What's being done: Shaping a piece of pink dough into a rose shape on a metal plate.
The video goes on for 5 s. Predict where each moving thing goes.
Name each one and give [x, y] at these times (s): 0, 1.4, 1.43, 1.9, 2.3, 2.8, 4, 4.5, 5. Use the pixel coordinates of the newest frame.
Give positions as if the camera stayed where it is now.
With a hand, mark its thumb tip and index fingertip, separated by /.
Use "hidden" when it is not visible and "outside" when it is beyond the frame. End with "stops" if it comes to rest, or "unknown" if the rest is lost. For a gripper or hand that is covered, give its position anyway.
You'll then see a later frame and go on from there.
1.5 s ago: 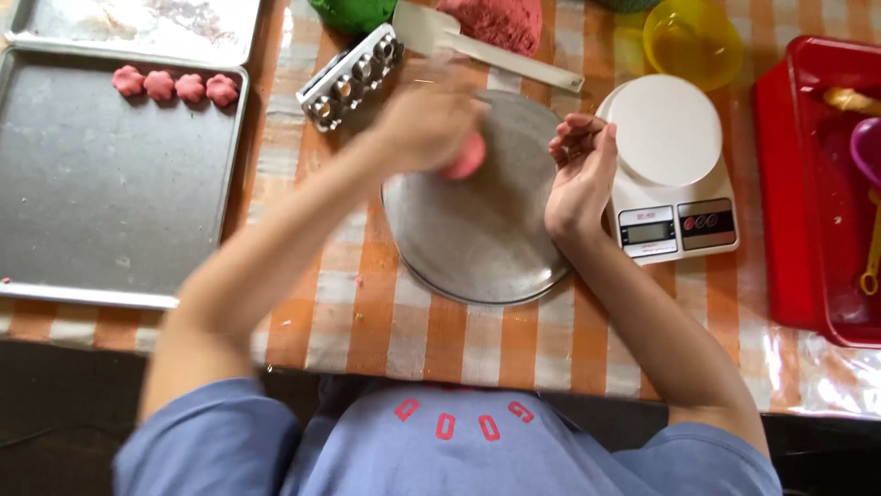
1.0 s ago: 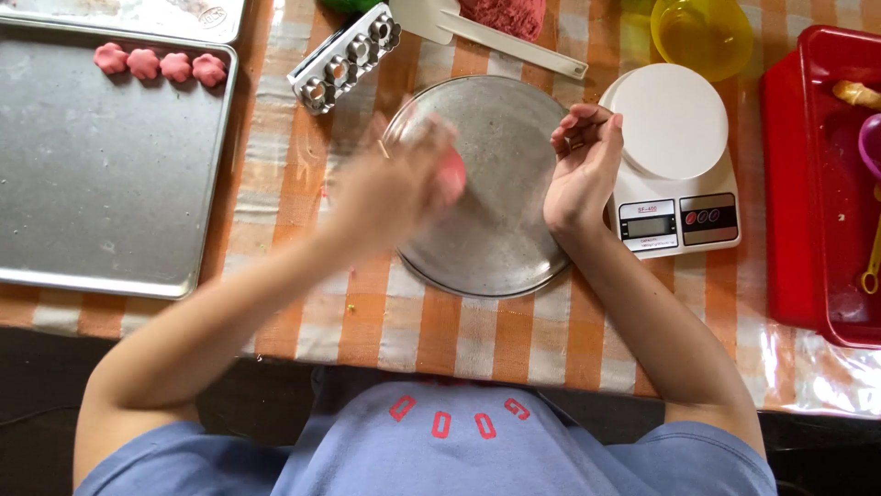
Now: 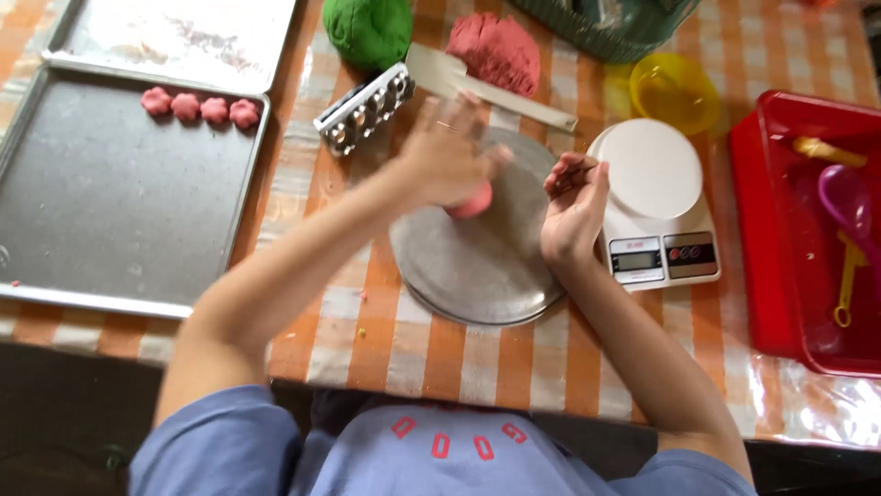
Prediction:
ball of pink dough: [468, 194] [480, 216] [480, 218] [468, 196] [463, 205] [456, 217] [462, 234] stops
left hand: [504, 155]/[500, 129] [482, 218]/[491, 194] [482, 209]/[492, 190] [497, 154]/[512, 150] [550, 220]/[582, 158] [481, 248]/[492, 194] [479, 267]/[481, 200] [482, 270]/[485, 199] [486, 272]/[492, 201]
right hand: [605, 165]/[570, 159] [600, 162]/[561, 160] [600, 162]/[561, 160] [600, 162]/[559, 159] [599, 161]/[565, 163] [598, 156]/[561, 154] [467, 244]/[470, 227] [458, 245]/[462, 237] [471, 247]/[466, 225]

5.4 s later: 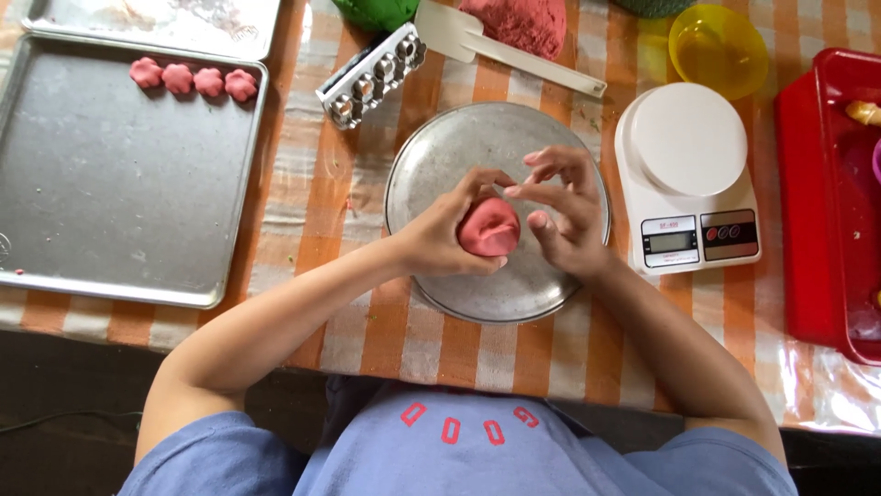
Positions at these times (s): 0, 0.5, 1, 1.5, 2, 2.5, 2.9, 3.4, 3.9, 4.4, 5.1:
ball of pink dough: [489, 227] [484, 225] [479, 224] [477, 221] [479, 209] [480, 201] [476, 199] [477, 195] [480, 190] [490, 214] [493, 219]
left hand: [503, 264]/[515, 186] [502, 262]/[517, 183] [498, 265]/[507, 188] [494, 259]/[506, 173] [499, 249]/[506, 159] [503, 248]/[507, 158] [496, 242]/[509, 162] [496, 222]/[508, 156] [510, 237]/[488, 154] [520, 253]/[518, 188] [496, 209]/[516, 168]
right hand: [530, 216]/[507, 191] [520, 213]/[500, 193] [495, 225]/[497, 199] [496, 217]/[497, 210] [504, 215]/[500, 209] [516, 207]/[510, 195] [518, 203]/[500, 196] [499, 211]/[503, 201] [497, 197]/[514, 186] [561, 159]/[543, 156] [556, 159]/[539, 159]

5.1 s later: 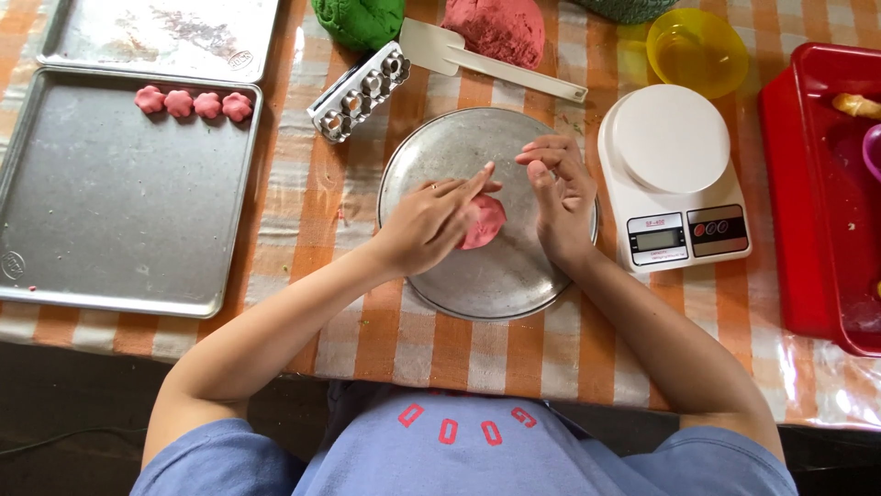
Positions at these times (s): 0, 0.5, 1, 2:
ball of pink dough: [476, 220] [473, 221] [475, 198] hidden
left hand: [478, 210]/[497, 170] [474, 212]/[498, 180] [475, 213]/[479, 170] [459, 239]/[525, 198]
right hand: [533, 160]/[519, 161] [533, 156]/[517, 157] [543, 156]/[526, 158] [610, 145]/[583, 132]

